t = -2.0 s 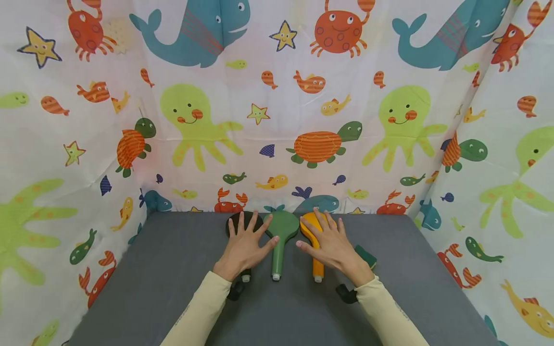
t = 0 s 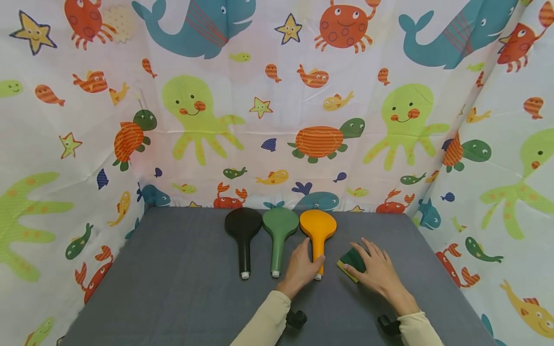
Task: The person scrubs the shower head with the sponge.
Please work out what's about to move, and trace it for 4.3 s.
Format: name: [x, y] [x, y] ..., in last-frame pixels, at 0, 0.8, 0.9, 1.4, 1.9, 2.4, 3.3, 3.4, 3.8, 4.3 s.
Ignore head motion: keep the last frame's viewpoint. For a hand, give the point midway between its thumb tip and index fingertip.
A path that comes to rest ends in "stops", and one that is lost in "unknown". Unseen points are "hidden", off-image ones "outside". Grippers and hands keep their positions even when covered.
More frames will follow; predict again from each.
orange shower head: [318, 236] [318, 236] [317, 236] [317, 236] [316, 238] [316, 231] [309, 220] [308, 219] [301, 217] [299, 218]
green and yellow sponge: [351, 263] [352, 260] [353, 260] [355, 256] [353, 259] [356, 258] [360, 238] [362, 235] [360, 225] [332, 224]
left hand: [317, 245] [320, 254] [319, 254] [319, 255] [317, 254] [314, 248] [305, 241] [303, 241] [294, 239] [293, 243]
right hand: [349, 253] [350, 258] [351, 258] [351, 258] [351, 259] [354, 255] [350, 241] [348, 239] [335, 235] [310, 236]

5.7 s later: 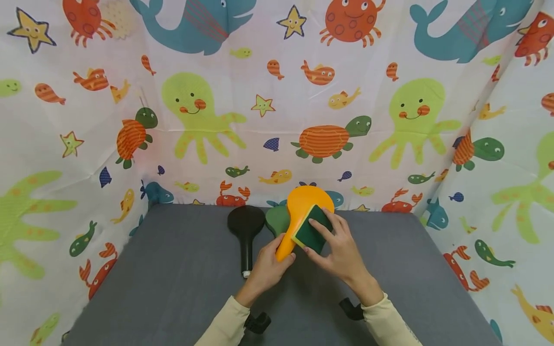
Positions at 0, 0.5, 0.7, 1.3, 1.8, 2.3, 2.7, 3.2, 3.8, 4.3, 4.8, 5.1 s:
orange shower head: [299, 218] [299, 221] [300, 220] [301, 221] [301, 221] [302, 221] [302, 219] [302, 219] [297, 221] [291, 218] [289, 215] [286, 212]
green and yellow sponge: [313, 230] [316, 228] [316, 229] [322, 228] [325, 227] [329, 228] [327, 227] [340, 220] [326, 229] [329, 219] [327, 217] [322, 217]
left hand: [296, 243] [295, 245] [295, 246] [296, 246] [296, 247] [296, 248] [297, 246] [295, 244] [288, 246] [278, 242] [275, 238] [272, 236]
right hand: [310, 234] [312, 232] [313, 233] [319, 231] [321, 230] [326, 231] [325, 230] [337, 221] [325, 233] [327, 222] [324, 220] [318, 219]

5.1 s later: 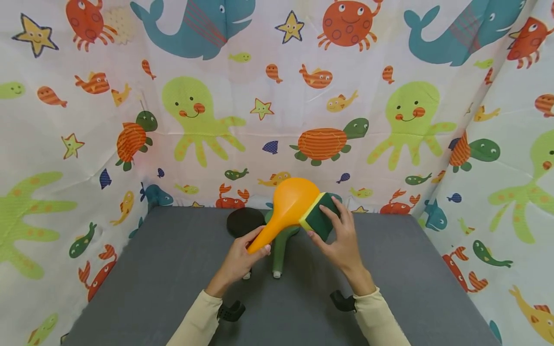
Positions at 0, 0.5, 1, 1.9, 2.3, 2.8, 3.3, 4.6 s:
orange shower head: [285, 212] [284, 215] [284, 219] [290, 229] [292, 232] [297, 239] [298, 241] [300, 245]
green and yellow sponge: [320, 217] [321, 221] [325, 222] [335, 222] [325, 225] [334, 223] stops
left hand: [271, 236] [269, 238] [269, 242] [271, 249] [273, 251] [277, 255] [278, 256] [282, 260]
right hand: [317, 219] [317, 223] [323, 225] [330, 224] [323, 227] [331, 225] stops

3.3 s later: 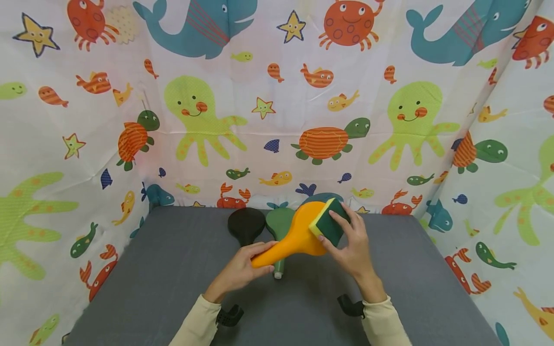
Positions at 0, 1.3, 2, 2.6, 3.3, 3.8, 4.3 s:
orange shower head: [299, 238] [301, 243] [298, 245] [301, 247] [304, 248] [296, 249] [303, 246]
green and yellow sponge: [330, 223] [333, 221] [319, 227] [324, 227] [332, 224] [313, 231] [327, 226]
right hand: [328, 224] [329, 223] [316, 230] [320, 228] [327, 224] [310, 234] [323, 228]

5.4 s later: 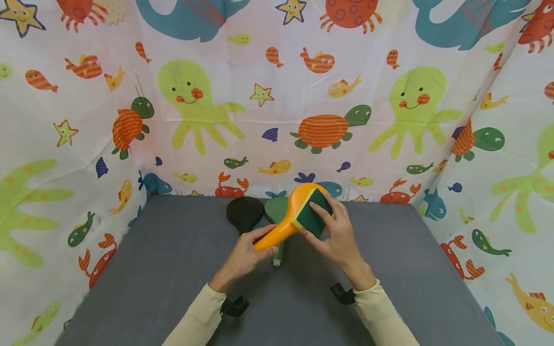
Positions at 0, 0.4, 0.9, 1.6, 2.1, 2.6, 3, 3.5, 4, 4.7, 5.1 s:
orange shower head: [293, 218] [295, 215] [295, 207] [295, 206] [295, 206] [294, 202] stops
green and yellow sponge: [313, 213] [322, 209] [317, 210] [330, 203] [320, 210] [321, 206] [313, 211] [316, 206] [306, 218] [305, 221] [295, 235]
left hand: [279, 237] [280, 235] [284, 229] [281, 223] [282, 222] [287, 229] [284, 221] stops
right hand: [308, 217] [320, 211] [314, 213] [326, 205] [317, 213] [317, 211] [309, 215] [312, 211] [304, 223] [303, 227] [293, 243]

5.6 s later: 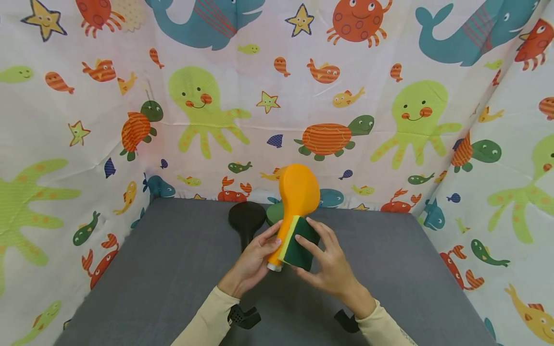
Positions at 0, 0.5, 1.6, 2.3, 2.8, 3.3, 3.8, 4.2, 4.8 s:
orange shower head: [294, 205] [293, 207] [294, 206] [288, 207] [293, 207] [298, 208] [300, 212] [303, 216] [309, 228]
green and yellow sponge: [299, 242] [303, 233] [302, 239] [295, 255] [300, 246] [306, 240] [314, 228] [322, 223] [338, 211]
left hand: [285, 229] [285, 232] [286, 232] [287, 233] [287, 235] [289, 237] [292, 242] [293, 246] [293, 253]
right hand: [297, 250] [300, 241] [299, 246] [294, 263] [297, 255] [303, 247] [312, 237] [320, 231] [335, 217]

